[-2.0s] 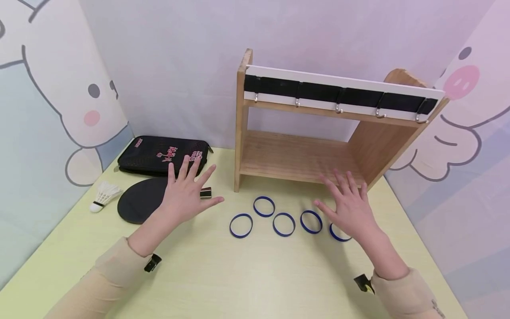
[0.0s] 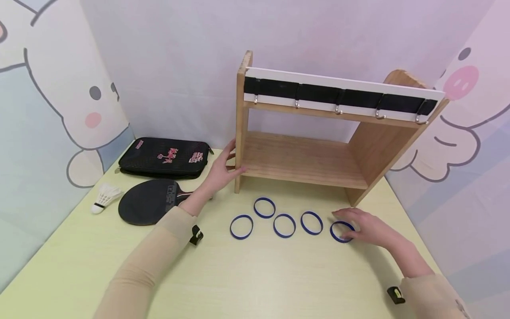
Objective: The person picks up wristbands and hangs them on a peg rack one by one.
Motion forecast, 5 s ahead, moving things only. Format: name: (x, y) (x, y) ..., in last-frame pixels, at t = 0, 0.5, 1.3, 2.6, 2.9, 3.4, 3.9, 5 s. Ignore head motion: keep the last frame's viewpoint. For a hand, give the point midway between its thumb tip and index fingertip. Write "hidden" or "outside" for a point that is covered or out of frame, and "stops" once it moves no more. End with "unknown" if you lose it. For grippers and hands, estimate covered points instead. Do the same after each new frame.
blue silicone wristband: (342, 231) (342, 231) (344, 233) (308, 192) (289, 169) (264, 123) (259, 110) (251, 113)
right hand: (341, 227) (343, 227) (346, 226) (316, 180) (305, 161) (286, 127) (278, 117) (294, 144)

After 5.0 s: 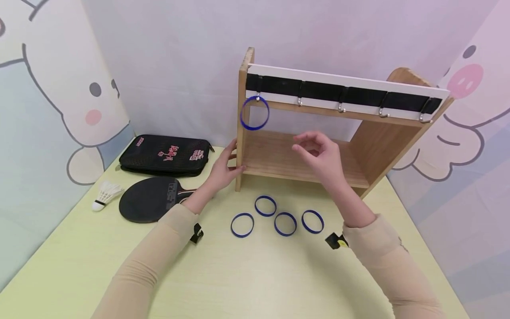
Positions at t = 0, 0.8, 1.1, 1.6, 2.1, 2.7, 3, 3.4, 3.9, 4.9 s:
blue silicone wristband: (312, 222) (312, 222) (312, 222) (313, 221) (314, 222) (311, 219) (309, 215) (308, 200) (310, 174) (297, 116)
right hand: (297, 142) (305, 197) (311, 208) (311, 214) (311, 214) (313, 212) (312, 209) (315, 194) (320, 163) (310, 99)

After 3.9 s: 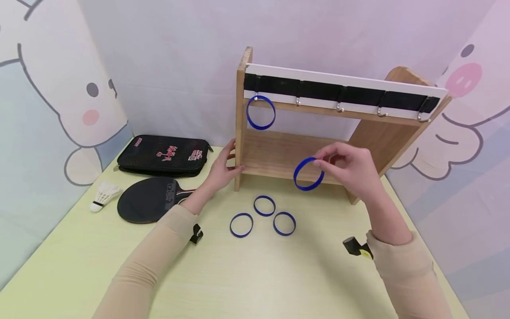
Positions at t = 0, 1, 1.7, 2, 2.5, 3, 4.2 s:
blue silicone wristband: (308, 174) (296, 116) stops
right hand: (319, 163) (309, 99) (309, 107) (316, 120) (312, 159) (302, 193) (290, 219)

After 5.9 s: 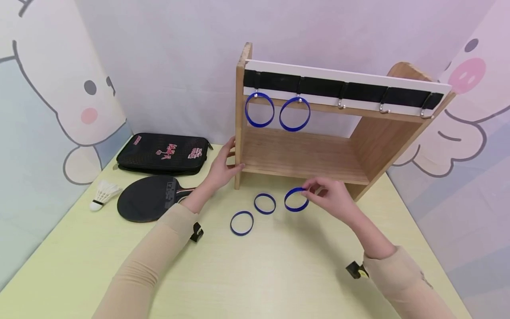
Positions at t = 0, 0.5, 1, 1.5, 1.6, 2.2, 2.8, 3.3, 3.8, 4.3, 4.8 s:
blue silicone wristband: (296, 199) (310, 176) (327, 142) (343, 116) (341, 116) (339, 120) (332, 118) stops
right hand: (305, 194) (327, 170) (352, 139) (367, 121) (366, 120) (362, 122) (341, 147) (298, 176) (274, 200) (269, 210) (271, 216)

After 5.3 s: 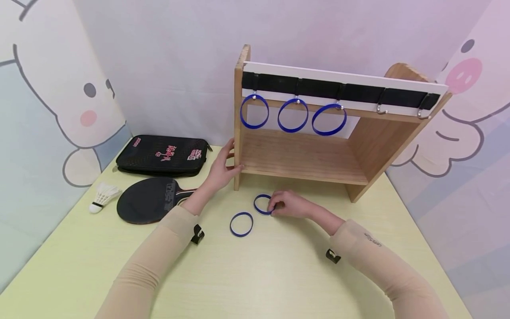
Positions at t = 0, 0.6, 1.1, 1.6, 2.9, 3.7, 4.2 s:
blue silicone wristband: (265, 205) (269, 204) (275, 204) (286, 203) (345, 174) (385, 131) (378, 124)
right hand: (271, 216) (276, 212) (283, 210) (294, 206) (361, 166) (407, 117) (400, 108)

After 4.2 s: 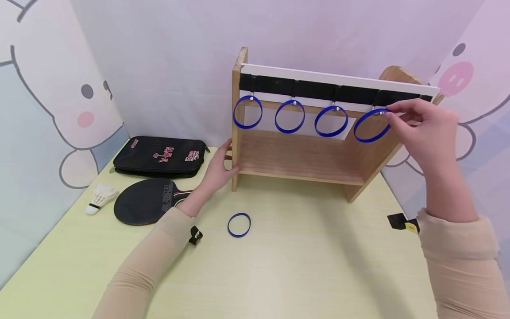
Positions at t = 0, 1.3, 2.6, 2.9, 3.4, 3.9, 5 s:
blue silicone wristband: (239, 225) (239, 225) (239, 225) (239, 225) (239, 225) (239, 224) (250, 222)
right hand: (394, 110) (364, 129) (265, 203) (257, 212) (250, 224) (248, 224) (262, 223)

